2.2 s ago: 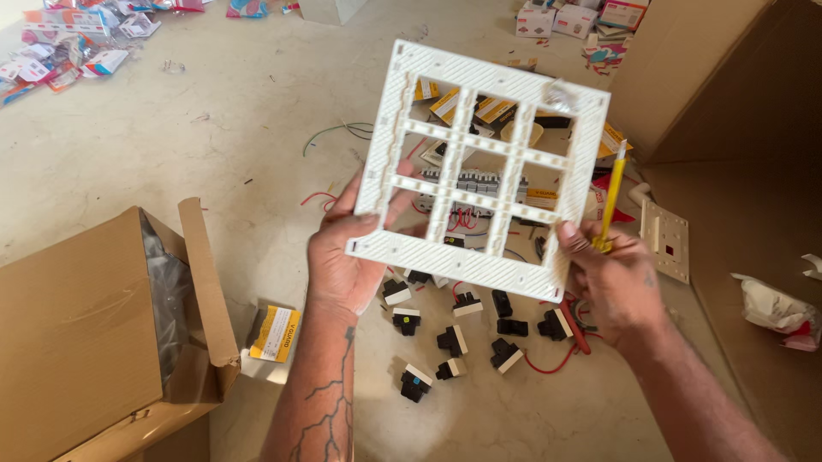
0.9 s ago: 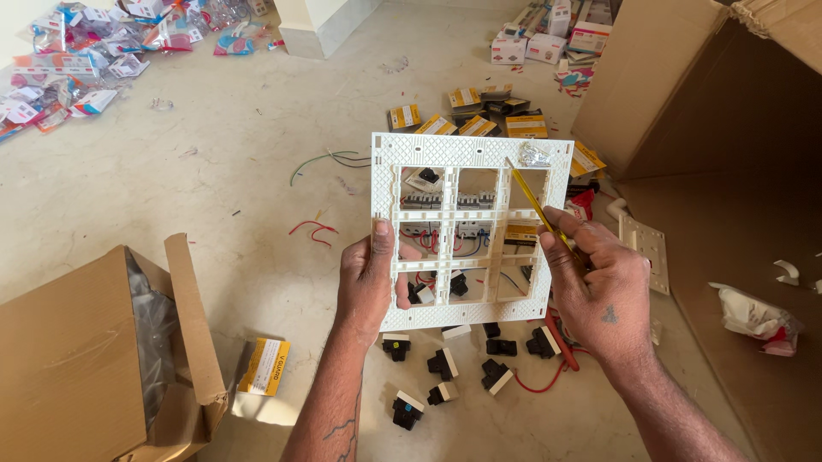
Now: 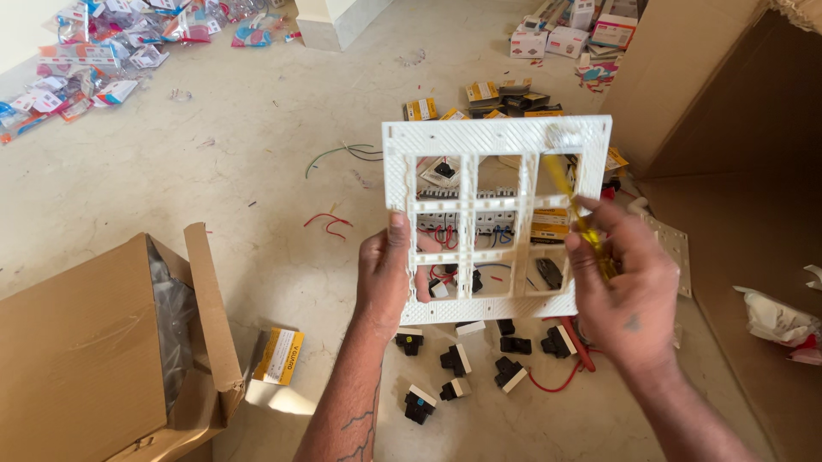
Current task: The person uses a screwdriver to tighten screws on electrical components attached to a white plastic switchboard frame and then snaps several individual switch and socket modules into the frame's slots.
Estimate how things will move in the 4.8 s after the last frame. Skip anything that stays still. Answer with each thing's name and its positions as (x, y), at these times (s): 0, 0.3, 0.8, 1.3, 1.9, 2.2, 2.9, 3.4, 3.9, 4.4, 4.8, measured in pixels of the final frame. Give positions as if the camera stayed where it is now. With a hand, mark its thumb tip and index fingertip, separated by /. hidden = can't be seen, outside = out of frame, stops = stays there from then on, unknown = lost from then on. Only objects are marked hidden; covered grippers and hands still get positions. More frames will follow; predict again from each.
white plastic switchboard frame: (495, 222) (481, 209) (484, 216) (497, 239) (504, 300) (486, 271) (500, 237) (464, 243) (457, 243) (464, 243) (418, 256)
yellow screwdriver: (577, 216) (635, 207) (611, 218) (634, 205) (633, 206) (597, 220) (652, 188) (594, 286) (579, 283) (528, 281) (488, 311)
left hand: (396, 216)/(432, 254) (380, 214)/(425, 247) (379, 210)/(430, 246) (378, 214)/(423, 206) (415, 224)/(429, 219) (383, 223)/(389, 218) (365, 222)/(385, 224) (375, 231)/(375, 187) (346, 207)/(379, 184) (400, 228)/(382, 181) (357, 215)/(378, 184)
right hand: (572, 234)/(584, 203) (585, 227)/(594, 219) (583, 234)/(582, 243) (617, 229)/(604, 229) (600, 222)/(601, 255) (584, 233)/(578, 272) (615, 225)/(596, 230) (584, 311)/(566, 293) (565, 306)/(549, 285) (520, 342)/(511, 278) (484, 347)/(470, 299)

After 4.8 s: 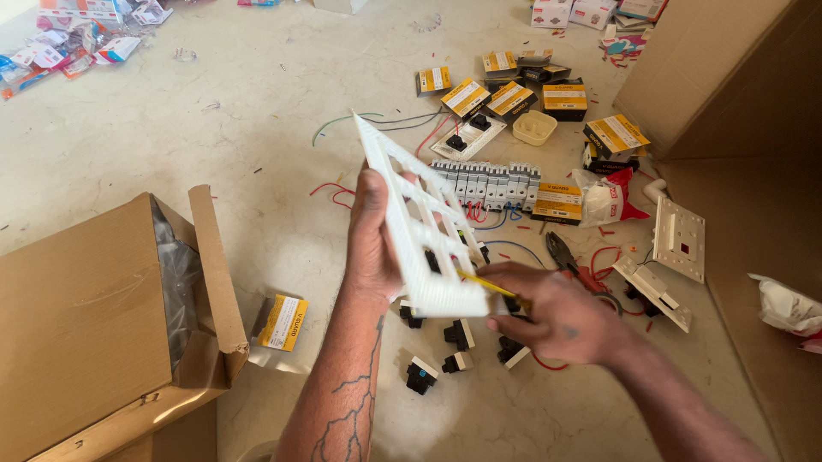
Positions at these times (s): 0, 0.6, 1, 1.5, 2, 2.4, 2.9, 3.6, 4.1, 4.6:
white plastic switchboard frame: (426, 228) (429, 235) (472, 215) (473, 222) (493, 224) (493, 216) (488, 233) (462, 226) (454, 232) (463, 223)
yellow screwdriver: (495, 287) (485, 293) (517, 268) (537, 269) (608, 199) (617, 190) (554, 232) (549, 244) (529, 258) (590, 220)
left hand: (366, 182)/(388, 152) (363, 178)/(389, 159) (411, 186)/(428, 196) (407, 197)/(422, 204) (411, 201)/(430, 204) (425, 198)/(395, 161) (497, 219)/(454, 172) (497, 216)/(495, 205) (484, 221)/(484, 207) (472, 217)/(480, 178)
right hand: (488, 323)/(476, 274) (470, 318)/(465, 282) (506, 290)/(515, 250) (541, 292)/(535, 273) (581, 221)/(572, 219) (586, 212)/(568, 200) (537, 250)/(529, 240) (528, 258)/(519, 239) (516, 261)/(514, 238) (555, 234)/(542, 211)

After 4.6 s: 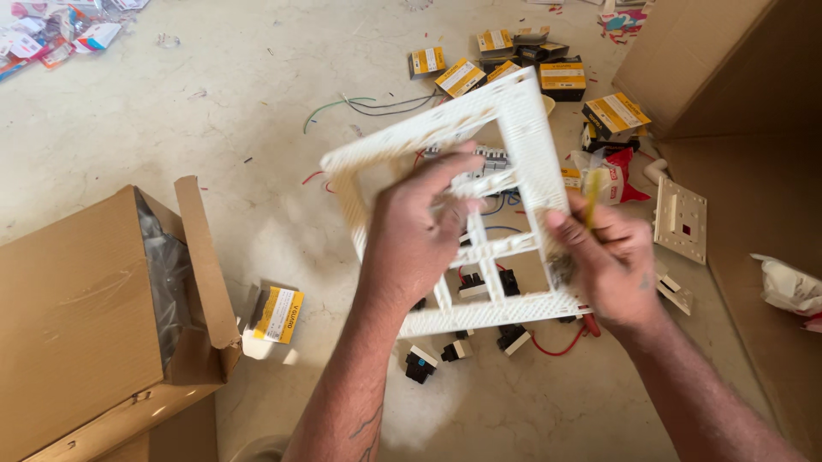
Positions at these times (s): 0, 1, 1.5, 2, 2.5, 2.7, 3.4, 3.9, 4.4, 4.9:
white plastic switchboard frame: (460, 209) (505, 158) (476, 187) (484, 207) (453, 112) (507, 94) (535, 277) (479, 200) (482, 213) (477, 213)
yellow screwdriver: (591, 203) (536, 264) (616, 186) (617, 182) (600, 211) (576, 277) (668, 142) (623, 184) (609, 183) (617, 166)
left hand: (469, 203)/(476, 162) (503, 228)/(489, 147) (397, 162)/(411, 156) (409, 169)/(415, 172) (388, 179)/(411, 166) (425, 190)/(438, 163) (446, 201)/(457, 206) (399, 163)/(412, 183) (409, 166)/(418, 185) (405, 166)/(415, 183)
right hand: (555, 218)/(541, 194) (522, 252)/(534, 201) (569, 194)/(589, 194) (586, 201)/(582, 210) (567, 197)/(558, 219) (573, 194)/(569, 209) (657, 166)/(621, 182) (589, 193)/(581, 209) (576, 201)/(600, 159) (599, 196)/(619, 151)

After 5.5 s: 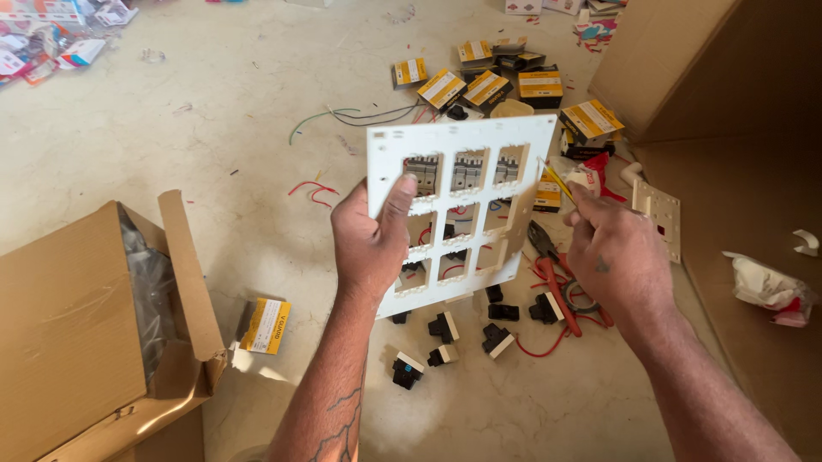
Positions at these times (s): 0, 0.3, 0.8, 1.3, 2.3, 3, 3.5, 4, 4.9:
white plastic switchboard frame: (459, 218) (468, 225) (472, 228) (456, 217) (437, 213) (473, 219) (476, 224) (467, 227) (481, 233)
yellow screwdriver: (565, 191) (548, 216) (555, 216) (569, 236) (586, 168) (598, 184) (596, 184) (504, 222) (494, 216)
left hand: (411, 178)/(415, 177) (448, 210)/(438, 210) (452, 218)/(441, 211) (402, 195)/(407, 203) (364, 169)/(377, 206) (362, 171)/(404, 204) (362, 180)/(403, 200) (372, 180)/(410, 205) (392, 183)/(428, 211)
right hand: (584, 221)/(570, 183) (561, 238)/(559, 218) (567, 235)/(571, 222) (566, 216)/(557, 229) (591, 192)/(579, 192) (576, 203)/(576, 209) (575, 205)/(576, 208) (518, 249)/(508, 208) (501, 249)/(496, 206)

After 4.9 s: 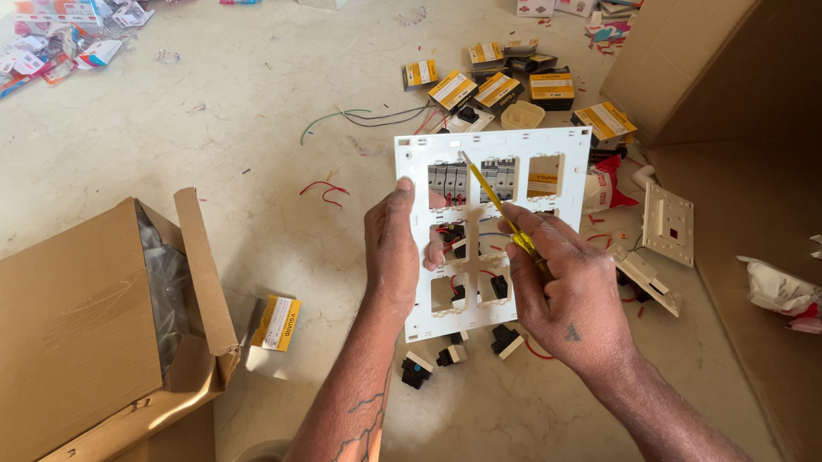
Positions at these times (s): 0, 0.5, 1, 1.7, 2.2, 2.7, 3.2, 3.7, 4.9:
yellow screwdriver: (506, 217) (499, 224) (498, 220) (475, 218) (471, 229) (470, 222) (468, 223) (480, 214) (510, 201)
left hand: (404, 183)/(439, 211) (394, 184)/(432, 207) (389, 186)/(427, 208) (394, 187)/(433, 210) (397, 185)/(438, 207) (393, 186)/(434, 207) (391, 186)/(433, 206) (385, 185)/(425, 205) (376, 186)/(417, 203)
right hand: (512, 249)/(508, 206) (505, 251)/(499, 210) (506, 252)/(504, 217) (488, 269)/(498, 230) (487, 270)/(495, 233) (486, 267)/(494, 231) (483, 267)/(491, 232) (495, 261)/(505, 224) (515, 237)/(529, 209)

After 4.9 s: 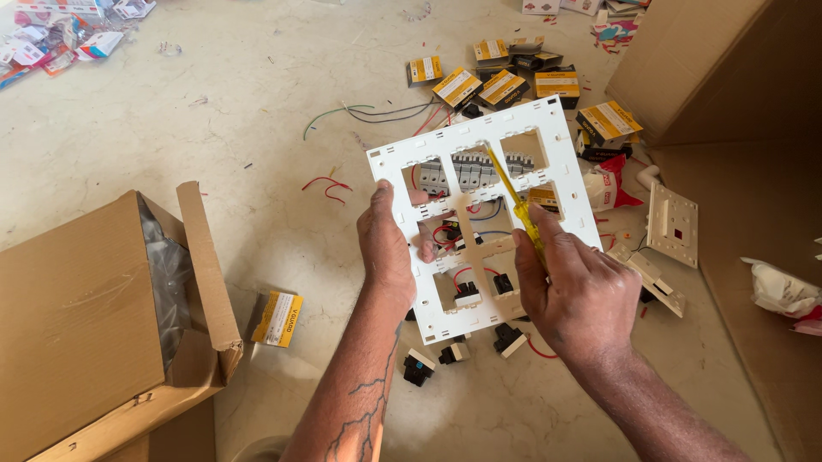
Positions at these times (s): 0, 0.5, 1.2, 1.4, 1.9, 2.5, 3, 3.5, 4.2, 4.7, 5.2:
white plastic switchboard frame: (485, 219) (482, 219) (481, 216) (482, 217) (478, 213) (474, 206) (473, 206) (470, 206) (468, 203) stops
yellow screwdriver: (516, 199) (519, 198) (553, 182) (554, 184) (475, 242) (462, 261) (475, 254) (474, 248) (496, 235) (511, 228) (540, 209)
left hand: (380, 182)/(421, 200) (379, 184)/(420, 202) (378, 183)/(419, 200) (379, 182)/(418, 201) (373, 183)/(417, 198) (366, 179)/(409, 196) (364, 179)/(407, 195) (361, 181)/(403, 195) (355, 182)/(398, 192) stops
right hand: (521, 235)/(535, 207) (526, 231)/(539, 205) (551, 212)/(573, 188) (552, 212)/(572, 187) (497, 270)/(496, 246) (489, 293)/(481, 266) (497, 283)/(494, 260) (498, 279)/(495, 254) (513, 258)/(516, 239) (523, 248)/(528, 233) (555, 227)/(559, 215)

